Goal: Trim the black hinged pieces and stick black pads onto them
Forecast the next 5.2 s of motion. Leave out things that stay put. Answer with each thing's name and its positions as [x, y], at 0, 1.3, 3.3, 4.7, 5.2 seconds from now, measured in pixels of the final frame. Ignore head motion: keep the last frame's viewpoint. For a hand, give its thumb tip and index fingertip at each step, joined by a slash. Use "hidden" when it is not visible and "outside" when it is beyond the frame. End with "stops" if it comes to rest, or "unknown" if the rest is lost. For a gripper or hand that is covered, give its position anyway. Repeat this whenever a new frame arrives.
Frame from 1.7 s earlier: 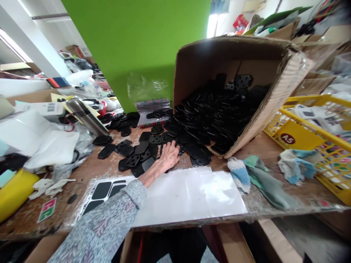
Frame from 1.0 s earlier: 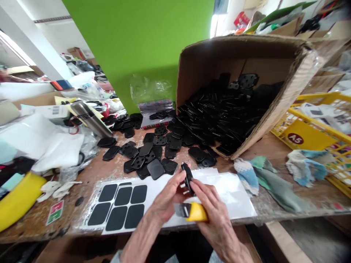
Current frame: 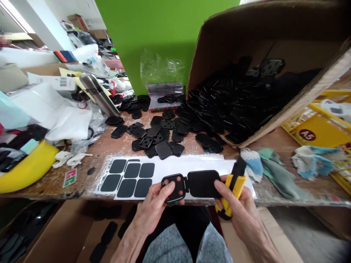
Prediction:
yellow utility knife: [233, 187] [212, 198] [205, 142] [229, 195] [253, 235]
black hinged piece: [191, 186] [179, 182] hidden hidden hidden
black hinged piece: [205, 140] [205, 140] [204, 141] [190, 190] [208, 214]
left hand: [176, 183]/[183, 183] [157, 173]/[164, 163] [166, 138]/[161, 132] [175, 186]/[186, 193] [193, 200]/[196, 199]
right hand: [214, 185]/[215, 184] [202, 188]/[201, 187] [209, 144]/[208, 144] [216, 191]/[216, 190] [241, 223]/[240, 222]

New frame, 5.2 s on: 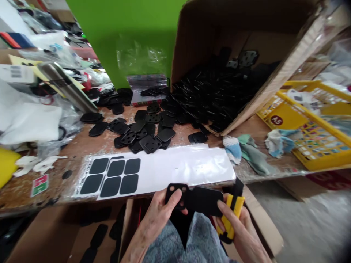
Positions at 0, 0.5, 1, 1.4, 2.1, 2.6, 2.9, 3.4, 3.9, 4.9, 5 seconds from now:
yellow utility knife: [232, 210] [245, 196] [255, 184] [222, 158] [217, 162] [177, 185] [197, 177] [206, 175] [202, 177] [190, 185] [186, 185]
black hinged piece: [197, 137] [197, 137] [197, 137] [201, 137] [179, 129] [171, 166] [172, 175] [175, 177] [170, 174] [162, 177] [156, 177]
white sheet with black pads: [167, 172] [166, 171] [175, 168] [179, 167] stops
left hand: [178, 188]/[182, 186] [176, 185]/[174, 172] [184, 184]/[183, 171] [201, 140]/[200, 133] [185, 121]/[181, 121] [166, 161]/[169, 155] [164, 172]/[170, 173] [156, 176]/[165, 176] [154, 175]/[160, 172] [137, 172]/[146, 159] [140, 171]/[144, 158]

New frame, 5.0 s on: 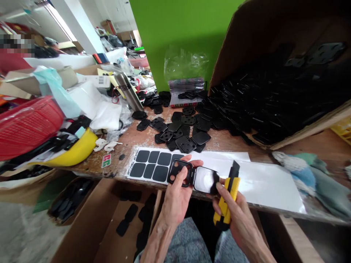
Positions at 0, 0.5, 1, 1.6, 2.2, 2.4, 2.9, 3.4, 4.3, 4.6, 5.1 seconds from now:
yellow utility knife: [227, 195] [199, 183] [222, 162] [229, 184] [340, 176] outside [305, 164] [272, 153] [282, 161] stops
black hinged piece: [193, 177] [178, 173] [170, 181] [185, 174] [199, 173] [201, 172] [205, 172] [202, 167] [194, 167] [202, 168] [183, 165]
blue and white cloth: [295, 171] [295, 171] [295, 171] [295, 171] [295, 171] [295, 171] [306, 175] [232, 171] [227, 164] [231, 189] [201, 159]
grey-green cloth: [328, 186] [328, 186] [328, 186] [328, 186] [327, 177] outside [345, 179] stops
left hand: [185, 169]/[188, 157] [186, 167]/[188, 159] [179, 174]/[184, 166] [187, 168]/[190, 160] [201, 171]/[202, 163] [201, 169]/[202, 161] [203, 165]/[204, 157] [199, 162]/[202, 155] [190, 161]/[195, 155] [193, 158]/[199, 154] [183, 159]/[188, 151]
right hand: [222, 184]/[220, 180] [218, 187]/[198, 169] [220, 167]/[214, 163] [226, 183]/[226, 189] [337, 178]/[335, 177] outside [309, 169]/[305, 161] [265, 157]/[264, 149] [232, 151]/[228, 146] [217, 166]/[209, 158] [207, 169]/[198, 161]

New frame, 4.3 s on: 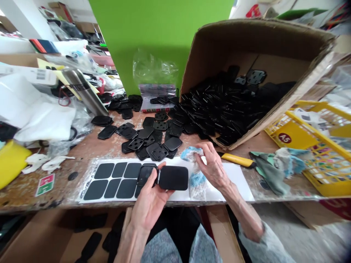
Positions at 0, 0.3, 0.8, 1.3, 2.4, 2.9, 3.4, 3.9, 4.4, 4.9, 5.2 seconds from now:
black hinged piece: [163, 178] [170, 178] [151, 177] [150, 184] [148, 179] [156, 177] [163, 176] [150, 181] [143, 180] [151, 177] [146, 185]
blue and white cloth: [195, 169] [197, 195] [169, 168] [163, 167] [165, 169] [207, 174] stops
grey-green cloth: [270, 172] [270, 172] [270, 172] [270, 172] [270, 172] [264, 162] [296, 167] [179, 170] [166, 168] [194, 182] [166, 195]
left hand: [159, 172]/[164, 163] [162, 168]/[169, 163] [151, 170]/[157, 160] [154, 175]/[161, 166] [148, 175]/[153, 164] unknown
right hand: [198, 156]/[195, 151] [185, 173]/[178, 166] [176, 178]/[167, 171] [168, 175]/[160, 168] [165, 181]/[158, 172] [271, 167]/[267, 159] [316, 166]/[308, 162] [165, 185]/[156, 177] [169, 178]/[162, 168] [193, 167]/[188, 160] [162, 174]/[161, 173]

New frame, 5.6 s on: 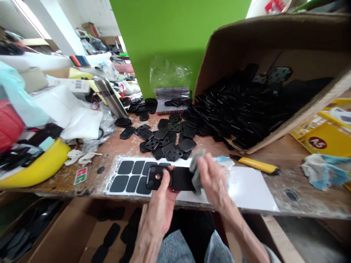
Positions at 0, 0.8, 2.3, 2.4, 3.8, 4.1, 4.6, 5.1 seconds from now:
black hinged piece: [171, 178] [181, 145] hidden hidden hidden hidden hidden hidden
black hinged piece: hidden hidden [205, 164] [199, 169] [193, 193] [193, 189] [188, 195] [192, 196]
grey-green cloth: [197, 169] [304, 178] stops
left hand: [167, 172]/[173, 164] [174, 142]/[176, 138] [196, 163]/[198, 164] [196, 169]/[199, 166] [174, 188]/[185, 191] [176, 188]/[187, 195] [177, 195]/[184, 193] unknown
right hand: [198, 162]/[193, 163] [303, 163]/[301, 174] [217, 169]/[215, 172] [211, 180]/[207, 174] [220, 183]/[213, 186] [212, 190]/[209, 179] [215, 186]/[207, 183] [288, 168]/[283, 163]

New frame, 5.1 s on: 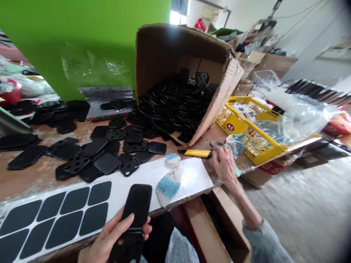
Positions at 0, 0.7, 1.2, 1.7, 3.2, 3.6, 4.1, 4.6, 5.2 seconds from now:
black hinged piece: [128, 218] [138, 215] [134, 213] [130, 217] [129, 216] [121, 251] [116, 249] outside [106, 220]
blue and white cloth: [169, 180] [169, 180] [138, 187] [143, 191] [162, 177] stops
grey-green cloth: [222, 155] [222, 155] [222, 155] [222, 155] [230, 160] [131, 204] [119, 197] [111, 215] [142, 204]
right hand: [213, 153]/[211, 149] [182, 162]/[181, 156] [155, 185]/[145, 179] [142, 200]/[128, 195] [235, 160]/[232, 152] [140, 204]/[130, 202] [126, 199]/[119, 193] [115, 211]/[114, 195] [140, 187]/[141, 180]

